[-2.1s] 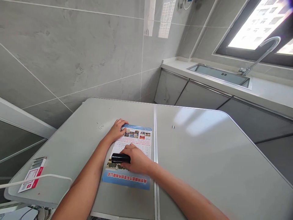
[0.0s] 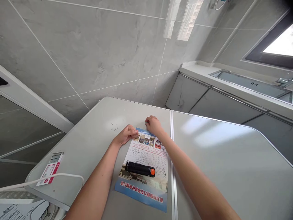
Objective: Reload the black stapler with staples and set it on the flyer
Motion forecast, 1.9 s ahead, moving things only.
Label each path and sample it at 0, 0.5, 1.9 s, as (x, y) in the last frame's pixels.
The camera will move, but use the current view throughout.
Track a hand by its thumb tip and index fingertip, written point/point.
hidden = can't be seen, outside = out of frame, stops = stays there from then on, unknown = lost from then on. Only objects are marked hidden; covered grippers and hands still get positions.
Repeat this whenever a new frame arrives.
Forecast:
small strip of metal staples: (163, 130) (146, 123) (146, 123)
right hand: (147, 123)/(145, 123) (186, 130)/(186, 134) (203, 145)/(202, 150)

